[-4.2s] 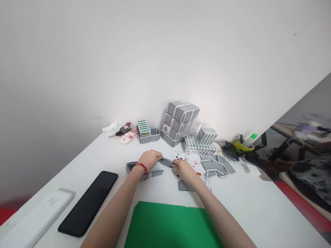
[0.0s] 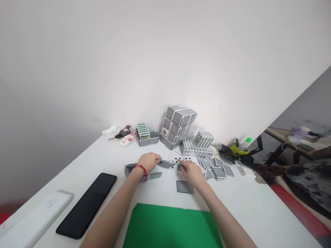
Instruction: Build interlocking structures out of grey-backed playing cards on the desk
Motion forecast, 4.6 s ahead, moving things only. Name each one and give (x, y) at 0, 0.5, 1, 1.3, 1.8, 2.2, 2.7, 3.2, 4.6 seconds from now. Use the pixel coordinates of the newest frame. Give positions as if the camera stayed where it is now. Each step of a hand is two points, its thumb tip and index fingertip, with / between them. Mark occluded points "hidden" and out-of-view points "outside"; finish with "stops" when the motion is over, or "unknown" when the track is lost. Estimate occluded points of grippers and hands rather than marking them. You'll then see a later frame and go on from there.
chain of interlocked grey cards: (143, 170) (143, 170) (144, 170) (144, 170) (148, 162) (151, 163) (155, 160) (156, 160) (155, 163)
folded grey-backed playing card: (180, 167) (178, 167) (174, 168) (173, 167) (172, 167) (168, 173) (178, 175) stops
folded grey-backed playing card: hidden hidden hidden hidden hidden hidden (185, 166) (185, 164) (168, 187)
left hand: (159, 161)/(161, 162) (159, 161)/(161, 162) (159, 161)/(161, 163) (158, 162)/(161, 164) (147, 154)/(145, 149) (136, 164)/(143, 162) (137, 154)/(140, 151) (134, 182)/(144, 170) (147, 179)/(150, 182)
right hand: (182, 167)/(179, 164) (178, 168)/(175, 167) (174, 170)/(174, 172) (172, 169)/(172, 171) (174, 173)/(169, 163) (174, 186)/(167, 166) (189, 171)/(185, 166) (190, 169)/(191, 172) (176, 189)/(172, 190)

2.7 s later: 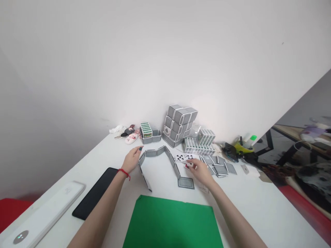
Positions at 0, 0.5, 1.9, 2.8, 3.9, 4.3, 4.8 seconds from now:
folded grey-backed playing card: (186, 163) (186, 161) (168, 181) (162, 182) (159, 181) (158, 178) (157, 180)
left hand: (140, 151)/(143, 148) (137, 176)/(146, 165) (149, 173)/(152, 176) (153, 180)/(156, 183) stops
right hand: (190, 168)/(186, 163) (191, 166)/(192, 169) (176, 183)/(173, 184) (167, 179)/(165, 183) (160, 186)/(157, 186) (159, 181)/(158, 183) (159, 184)/(155, 185)

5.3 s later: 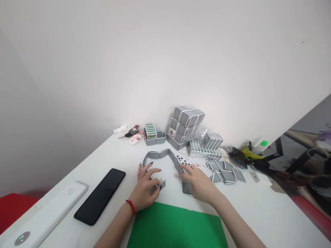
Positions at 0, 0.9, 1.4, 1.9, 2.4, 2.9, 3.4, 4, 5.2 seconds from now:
chain of interlocked grey cards: (163, 165) (161, 166) (162, 166) (163, 166) (161, 166) (160, 167) (160, 167) (160, 170) (166, 175)
left hand: (156, 187)/(158, 189) (150, 182)/(153, 187) (152, 182)/(154, 187) (151, 184)/(157, 182) (154, 183)/(157, 184) (154, 183)/(156, 188) (155, 189)/(157, 185) (145, 172)/(146, 162) (157, 167)/(159, 154)
right hand: (194, 185)/(181, 181) (167, 178)/(164, 179) (164, 178)/(161, 178) (168, 178)/(164, 174) (168, 176)/(165, 177) (168, 176)/(164, 178) (167, 179)/(163, 181) (174, 171)/(173, 160) (177, 158)/(176, 153)

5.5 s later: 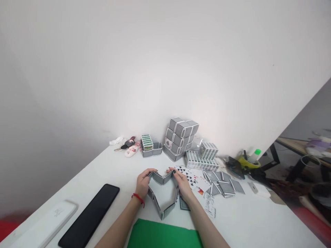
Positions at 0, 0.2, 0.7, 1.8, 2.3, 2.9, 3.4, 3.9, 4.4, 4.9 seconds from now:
chain of interlocked grey cards: (163, 192) (161, 193) (164, 191) (162, 191) (162, 188) (164, 184) stops
left hand: (149, 180)/(156, 173) (149, 180)/(155, 175) (146, 181)/(155, 173) (169, 210)/(169, 202) (155, 211)/(153, 215) (163, 208)/(166, 203) (164, 203)/(164, 210) (160, 209)/(159, 213) (150, 202)/(149, 209) (152, 202)/(152, 208)
right hand: (174, 172)/(170, 169) (175, 172)/(168, 172) (180, 174)/(172, 168) (183, 208)/(176, 202) (172, 204)/(174, 200) (173, 199)/(172, 199) (173, 201)/(168, 202) (173, 201)/(169, 202) (174, 198)/(172, 198) (171, 198)/(171, 200)

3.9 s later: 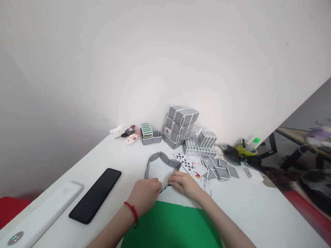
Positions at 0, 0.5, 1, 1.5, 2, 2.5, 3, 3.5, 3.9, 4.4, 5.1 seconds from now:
left hand: (158, 190)/(158, 193) (149, 184)/(148, 190) (151, 183)/(151, 189) (153, 182)/(152, 189) (149, 182)/(151, 186) (145, 182)/(150, 184) (148, 181)/(151, 183) (154, 185)/(157, 186) (155, 187)/(158, 188) (143, 157)/(145, 152) (164, 181)/(162, 185)
right hand: (171, 183)/(167, 184) (171, 181)/(170, 181) (169, 181)/(169, 182) (166, 181)/(166, 184) (170, 179)/(169, 182) (172, 178)/(170, 180) (168, 181)/(167, 184) (164, 183)/(164, 185) (164, 183)/(162, 185) (184, 170)/(187, 160) (184, 173)/(181, 175)

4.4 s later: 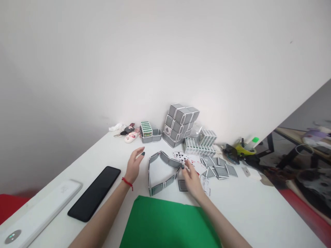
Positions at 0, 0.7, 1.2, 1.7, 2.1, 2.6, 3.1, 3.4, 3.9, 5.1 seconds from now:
left hand: (142, 155)/(145, 150) (164, 179)/(161, 183) (163, 179)/(161, 183) (145, 153)/(150, 152) (156, 153)/(162, 145) (148, 160)/(154, 153) (148, 165)/(154, 153) (147, 164)/(152, 157) (147, 164)/(154, 159) (147, 180)/(146, 170)
right hand: (183, 168)/(187, 158) (183, 171)/(180, 173) (180, 171)/(175, 173) (187, 166)/(182, 161) (173, 169)/(177, 162) (171, 163)/(167, 155) (173, 164)/(171, 153) (173, 164)/(168, 156) (172, 166)/(167, 157) (170, 182)/(174, 174)

